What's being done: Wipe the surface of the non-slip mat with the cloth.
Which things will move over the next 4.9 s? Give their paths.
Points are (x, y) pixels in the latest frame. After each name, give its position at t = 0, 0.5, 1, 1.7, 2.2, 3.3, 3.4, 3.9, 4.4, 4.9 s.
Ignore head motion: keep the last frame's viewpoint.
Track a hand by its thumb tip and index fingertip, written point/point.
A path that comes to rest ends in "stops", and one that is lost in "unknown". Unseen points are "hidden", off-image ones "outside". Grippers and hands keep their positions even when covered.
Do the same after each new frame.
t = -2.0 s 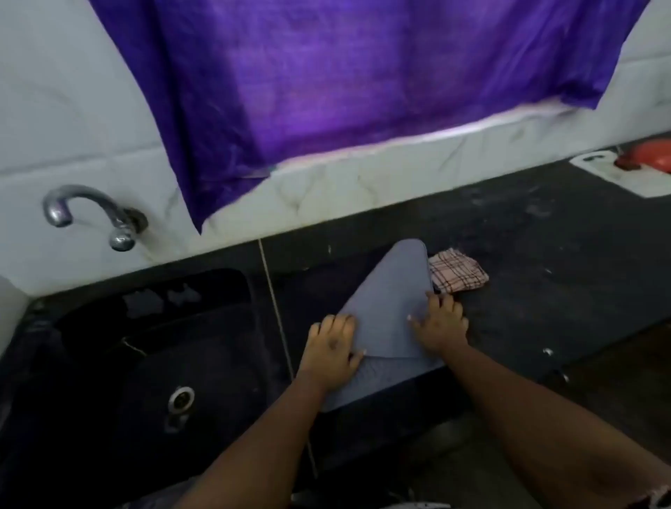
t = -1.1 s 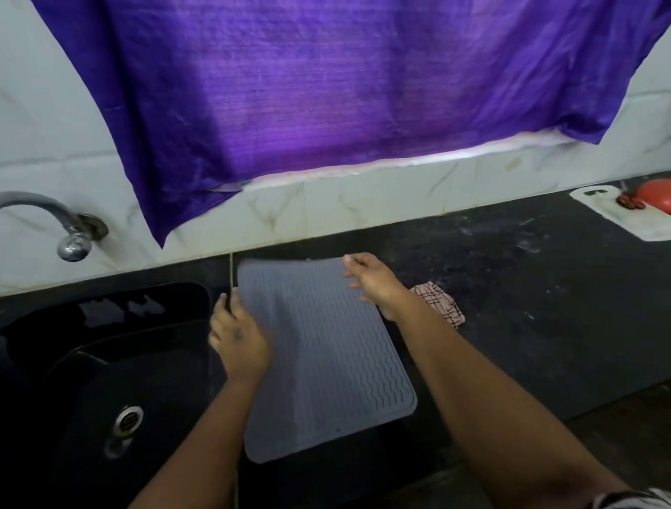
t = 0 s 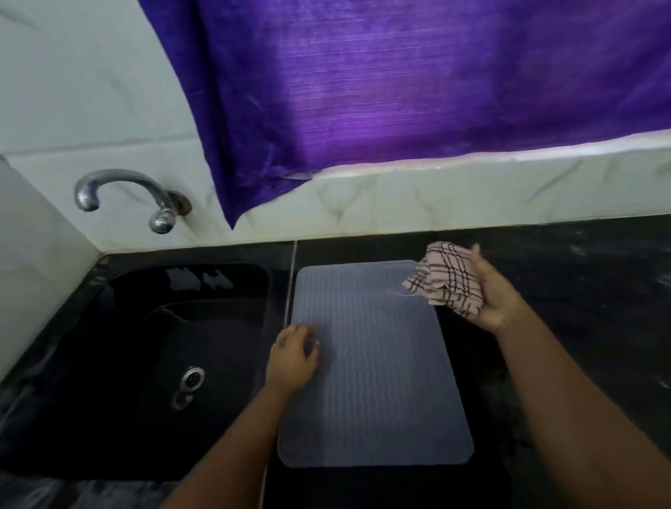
pink checked cloth: (448, 278) (324, 258) (332, 352) (322, 393) (321, 357) (342, 445) (353, 357) (339, 280) (335, 300) (337, 392)
left hand: (315, 345)/(313, 336) (297, 269)/(290, 233) (303, 265)/(300, 242) (304, 268)/(286, 249) (313, 284)/(316, 271) (312, 314)/(310, 276) (307, 307)/(295, 252) (293, 340)/(307, 270) (292, 339)/(303, 267) (293, 341)/(302, 268)
right hand: (469, 252)/(438, 260) (313, 258)/(307, 247) (296, 352)/(304, 342) (292, 411)/(292, 388) (289, 370)/(293, 341) (299, 414)/(293, 413) (321, 338)/(315, 338) (300, 298)/(313, 269) (310, 296)/(311, 291) (298, 403)/(309, 375)

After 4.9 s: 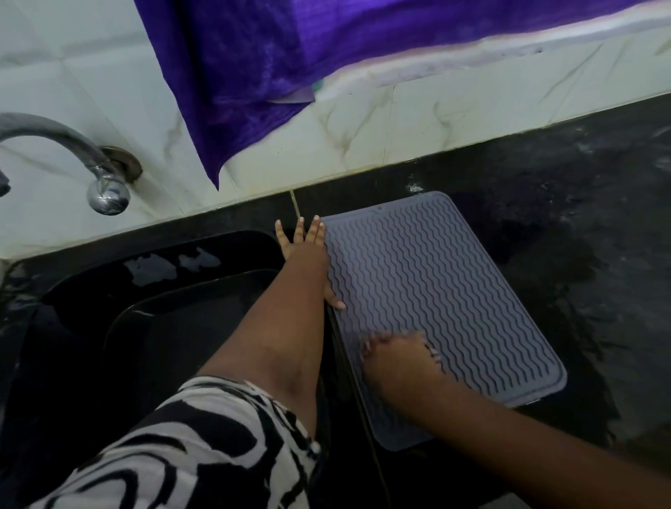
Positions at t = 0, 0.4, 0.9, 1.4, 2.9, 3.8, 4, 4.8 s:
pink checked cloth: (396, 347) (374, 275) (417, 346) (412, 400) (349, 220) (376, 236) (398, 303) (426, 396)
left hand: (341, 310)/(317, 222) (339, 307)/(317, 220) (345, 311)/(345, 225) (343, 308)/(349, 258) (362, 307)/(336, 226) (349, 293)/(335, 224) (351, 311)/(334, 224) (359, 282)/(353, 255)
right hand: (380, 376)/(375, 342) (351, 313)/(350, 269) (411, 341)/(387, 334) (417, 434)/(406, 396) (354, 228)/(337, 213) (355, 270)/(349, 236) (382, 336)/(373, 290) (415, 435)/(402, 384)

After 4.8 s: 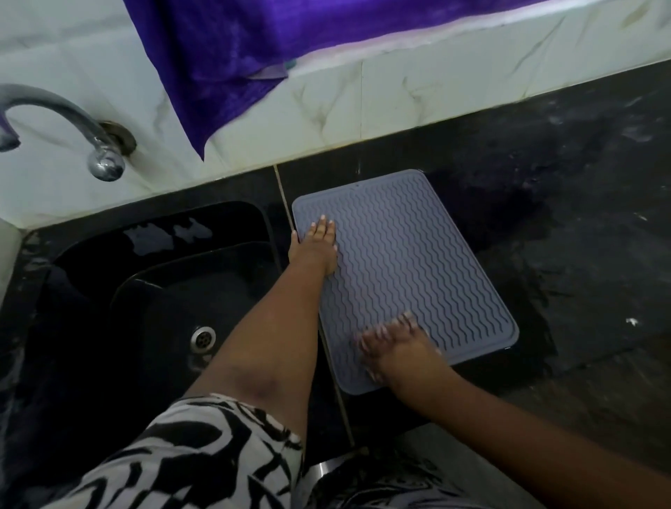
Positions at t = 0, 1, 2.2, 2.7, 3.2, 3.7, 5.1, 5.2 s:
pink checked cloth: (386, 338) (469, 332) (387, 303) (377, 261) (371, 248) (422, 386) (395, 259) (398, 279)
left hand: (332, 244)/(328, 221) (339, 248)/(330, 247) (353, 261)/(328, 194) (344, 216)/(330, 196) (346, 223)/(339, 219) (354, 241)/(343, 211) (342, 200)/(339, 183) (343, 200)/(339, 183)
right hand: (373, 369)/(366, 329) (464, 326)/(434, 305) (385, 314)/(385, 297) (371, 291)/(363, 252) (358, 267)/(358, 253) (432, 388)/(408, 374) (387, 285)/(378, 254) (397, 287)/(390, 280)

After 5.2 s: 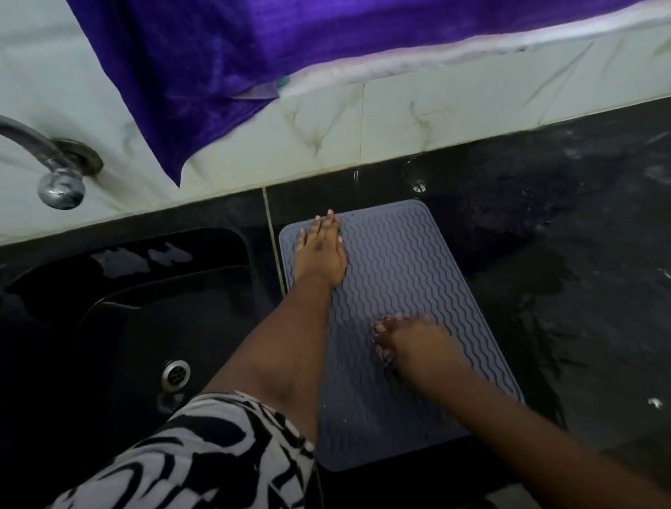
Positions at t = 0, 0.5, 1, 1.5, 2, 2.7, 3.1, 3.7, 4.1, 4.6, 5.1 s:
pink checked cloth: (392, 336) (383, 287) (392, 284) (442, 440) (475, 341) (383, 230) (398, 294) (422, 348) (404, 282) (457, 438) (437, 390)
left hand: (336, 236)/(333, 214) (338, 236)/(333, 215) (350, 263)/(348, 261) (358, 278)/(349, 253) (350, 268)/(337, 266) (354, 235)/(350, 212) (354, 235)/(350, 213) (354, 236)/(350, 213) (377, 257)/(373, 233) (378, 258)/(369, 234) (382, 323)/(372, 293)
right hand: (391, 347)/(384, 335) (370, 307)/(367, 273) (370, 299)/(369, 270) (446, 475)/(424, 424) (464, 336)/(449, 328) (367, 244)/(366, 223) (397, 289)/(393, 303) (415, 388)/(397, 341) (390, 301)/(384, 267) (456, 453)/(429, 423) (431, 424)/(409, 380)

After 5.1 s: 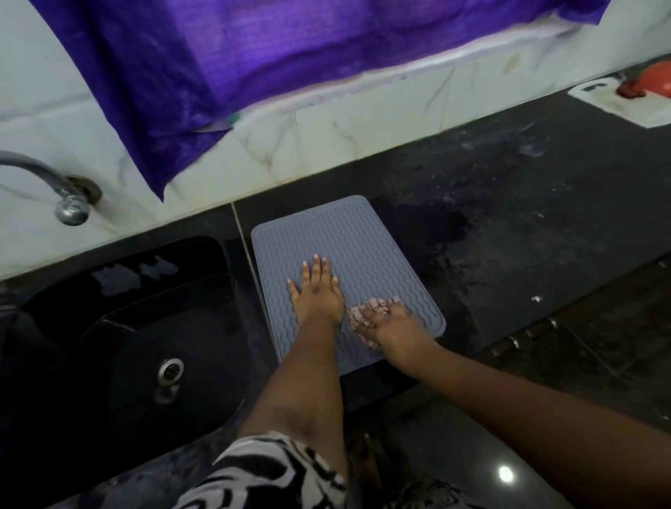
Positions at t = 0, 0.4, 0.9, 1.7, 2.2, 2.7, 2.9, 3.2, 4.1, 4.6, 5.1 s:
pink checked cloth: (375, 316) (410, 333) (341, 198) (358, 250) (376, 270) (372, 249) (390, 286) (415, 334) (334, 186) (369, 244) (363, 228)
left hand: (330, 278)/(321, 259) (333, 269)/(317, 254) (324, 223)/(319, 206) (324, 216)/(316, 201) (328, 218)/(319, 203) (346, 245)/(339, 229) (346, 245)/(337, 229) (348, 245)/(340, 224) (362, 238)/(327, 200) (344, 252)/(317, 202) (338, 256)/(316, 202)
right hand: (374, 342)/(355, 314) (393, 336)/(385, 334) (342, 201)/(337, 198) (355, 251)/(353, 258) (371, 289)/(363, 260) (359, 266)/(357, 249) (383, 308)/(372, 280) (412, 347)/(404, 332) (336, 187)/(334, 185) (367, 255)/(359, 245) (355, 245)/(353, 222)

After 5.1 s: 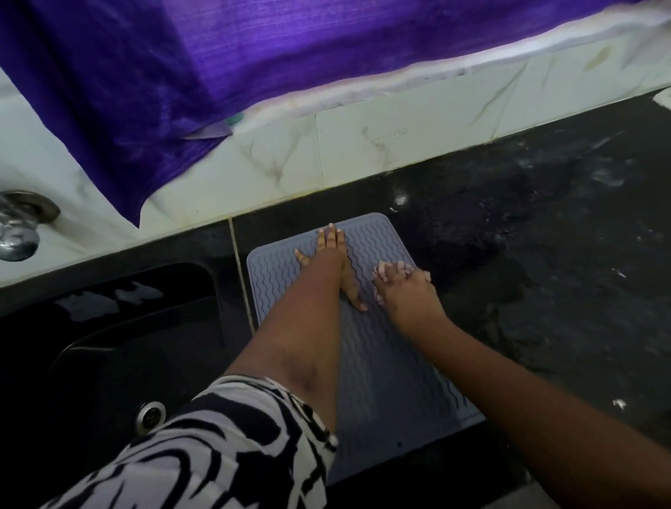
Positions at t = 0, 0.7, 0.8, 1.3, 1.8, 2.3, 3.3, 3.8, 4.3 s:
pink checked cloth: (392, 276) (434, 356) (448, 390) (446, 287) (356, 198) (411, 293) (409, 299) (448, 379) (402, 222)
left hand: (358, 307)/(333, 230) (390, 314)/(377, 265) (390, 314)/(378, 266) (393, 306)/(366, 246) (382, 303)/(349, 230) (382, 301)/(350, 229) (378, 299)/(347, 230) (380, 297)/(348, 229) (377, 301)/(349, 229)
right hand: (381, 298)/(380, 265) (424, 385)/(416, 343) (442, 416)/(432, 374) (448, 297)/(438, 292) (373, 203)/(344, 188) (408, 309)/(391, 289) (403, 297)/(402, 305) (449, 415)/(421, 393) (400, 221)/(390, 219)

